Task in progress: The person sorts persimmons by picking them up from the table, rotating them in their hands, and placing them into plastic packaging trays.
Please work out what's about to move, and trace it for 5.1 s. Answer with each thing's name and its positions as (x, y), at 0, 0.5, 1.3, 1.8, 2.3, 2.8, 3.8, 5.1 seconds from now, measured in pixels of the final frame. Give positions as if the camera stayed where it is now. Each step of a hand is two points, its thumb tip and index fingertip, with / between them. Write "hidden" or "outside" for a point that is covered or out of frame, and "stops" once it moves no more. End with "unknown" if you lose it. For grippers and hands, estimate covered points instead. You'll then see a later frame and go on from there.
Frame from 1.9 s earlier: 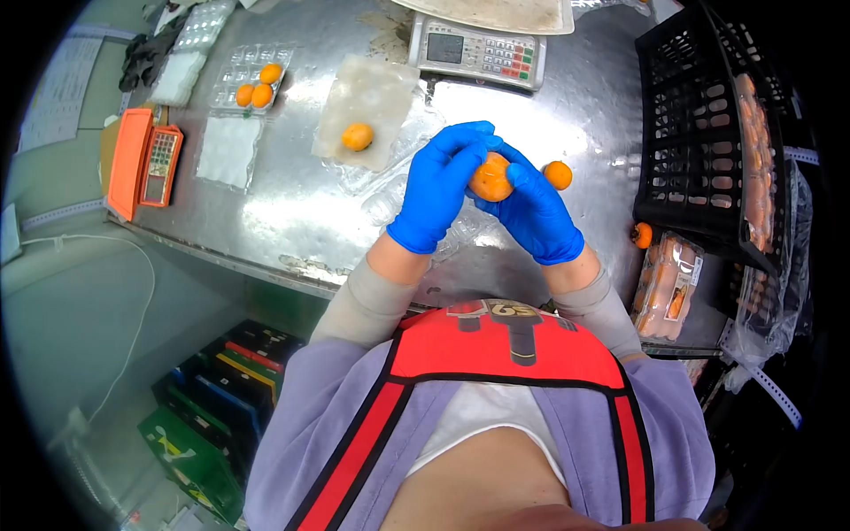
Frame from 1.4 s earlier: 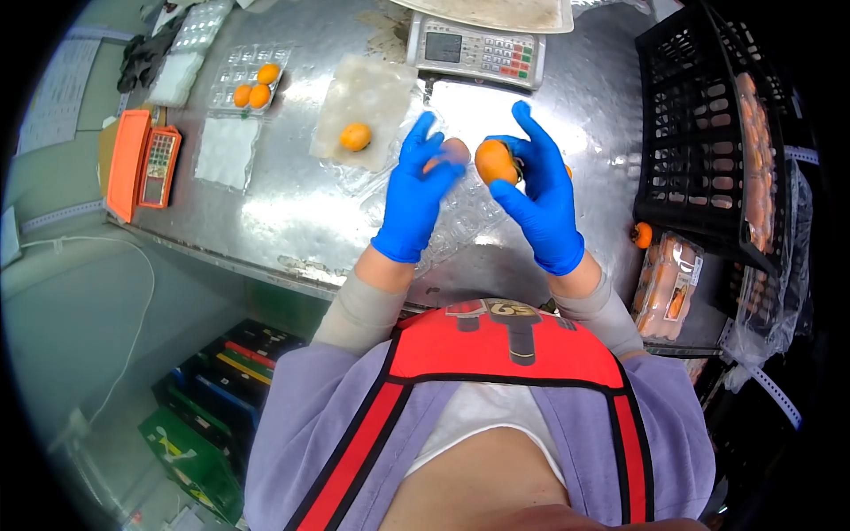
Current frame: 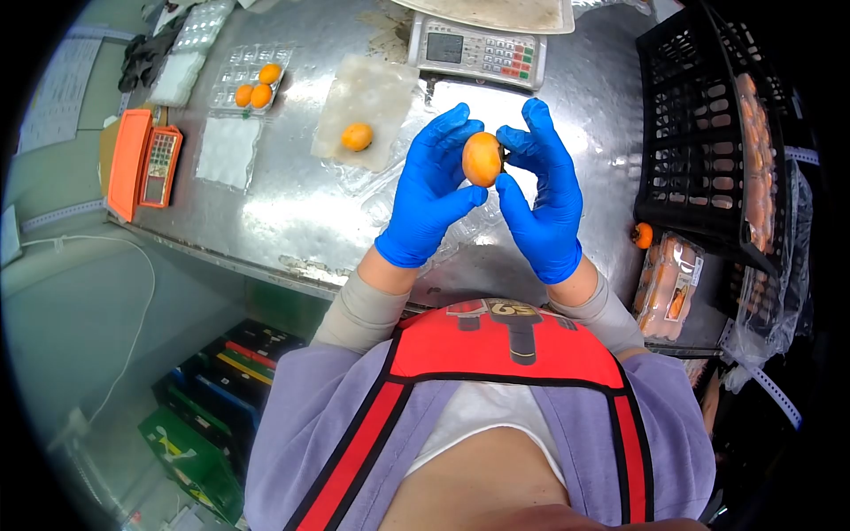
orange persimmon: (482, 159) (472, 168) (469, 168) (584, 228) (579, 263) (550, 242) (507, 224) (515, 218)
labeled clear box of persimmons: hidden hidden (590, 102) (617, 277) (688, 302) stops
left hand: (491, 194)/(459, 114) (477, 201)/(448, 119) (458, 189)/(452, 126) (514, 205)/(528, 160) (519, 222)/(536, 180) (515, 230)/(526, 162) (486, 203)/(500, 177) (511, 228)/(485, 137)
right hand: (500, 183)/(532, 113) (490, 189)/(520, 107) (624, 139)/(600, 112) (641, 300)/(637, 269) (686, 318)/(675, 293) (681, 307)/(667, 282) (494, 229)/(525, 176) (516, 217)/(522, 183)

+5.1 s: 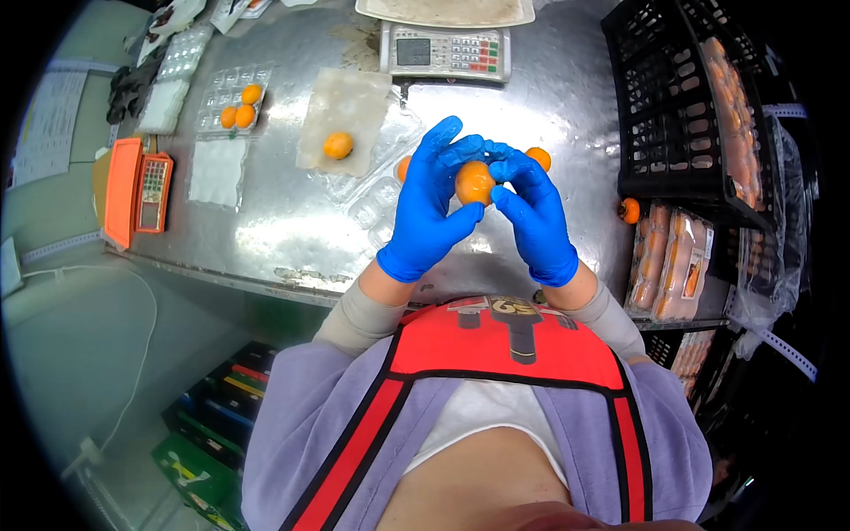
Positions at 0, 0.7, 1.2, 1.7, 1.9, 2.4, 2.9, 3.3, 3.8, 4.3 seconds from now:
orange persimmon: (475, 183) (460, 171) (454, 162) (450, 176) (450, 186) (434, 182) (256, 91) (255, 72) stops
left hand: (487, 207)/(452, 125) (457, 157)/(468, 131) (446, 168)/(453, 136) (448, 190)/(445, 144) (440, 187)/(447, 160) (434, 183)/(445, 162) (274, 93)/(250, 83) (262, 77)/(244, 69) (372, 101)/(360, 78) (450, 165)/(434, 130)
right hand: (492, 198)/(494, 164) (466, 192)/(478, 149) (466, 178)/(474, 137) (468, 199)/(468, 145) (451, 210)/(455, 158) (441, 198)/(459, 136) (466, 171)/(481, 121) (475, 166)/(483, 125) (470, 176)/(472, 142) (479, 191)/(480, 152)

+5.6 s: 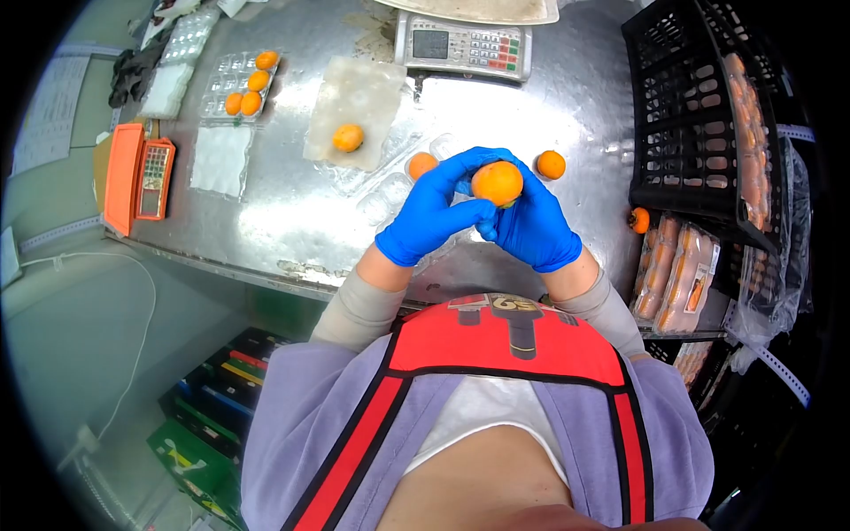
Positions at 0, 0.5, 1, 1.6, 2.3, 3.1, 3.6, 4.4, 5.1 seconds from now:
orange persimmon: (497, 183) (444, 133) (446, 150) stops
orange persimmon: (422, 166) (422, 168) (422, 170) (433, 159) (456, 161) (419, 158) (420, 169) stops
orange persimmon: (550, 165) (550, 165) (550, 165) (550, 165) (550, 165) (550, 165) (537, 155) (472, 174) (479, 179)
pale orange persimmon: (347, 137) (347, 137) (347, 137) (347, 137) (347, 137) (347, 137) (350, 138) (382, 155) (388, 183)
left hand: (493, 212)/(501, 164) (451, 145)/(442, 119) (414, 154)/(409, 134) (445, 184)/(428, 137) (468, 190)/(450, 131) (423, 172)/(410, 143) (358, 148)/(334, 119) (397, 175)/(369, 133) (383, 201)/(389, 159)
right hand: (519, 156)/(474, 169) (521, 154)/(496, 160) (471, 165)/(463, 139) (463, 158)/(457, 132) (471, 164)/(457, 138) (571, 177)/(589, 152) (559, 148)/(529, 148) (474, 192)/(479, 148) (481, 199)/(485, 154)

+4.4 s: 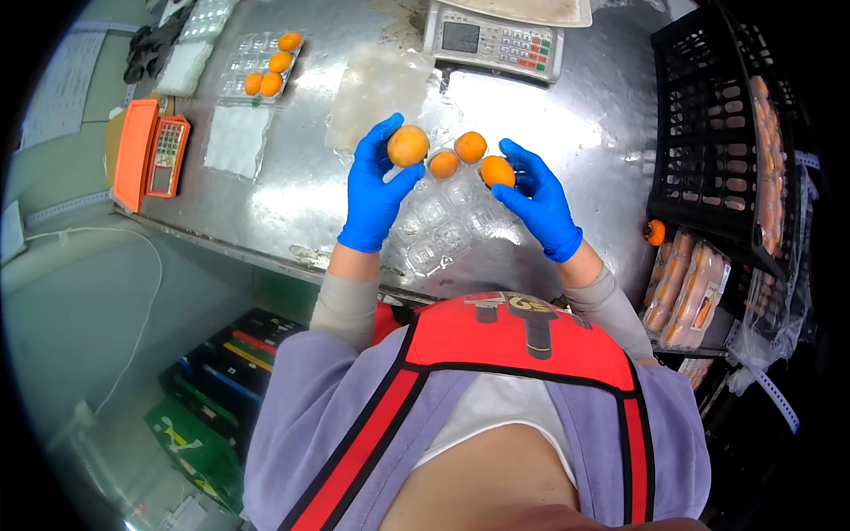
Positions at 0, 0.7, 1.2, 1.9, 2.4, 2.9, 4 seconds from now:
orange persimmon: (497, 173) (503, 178) (499, 189) (506, 179) (506, 181) (520, 177) (492, 176)
pale orange persimmon: (408, 146) (412, 176) (454, 208) (469, 195) (470, 194) (433, 198) (424, 184)
left hand: (421, 168)/(396, 122) (407, 194)/(414, 151) (444, 195)/(461, 177) (488, 193)/(493, 166) (502, 213)/(494, 157) (433, 184)/(442, 172) (412, 187)/(427, 154)
right hand: (498, 191)/(506, 147) (504, 199)/(511, 153) (505, 214)/(514, 151) (502, 206)/(524, 142) (501, 207)/(517, 149) (522, 198)/(524, 149) (493, 191)/(493, 153)

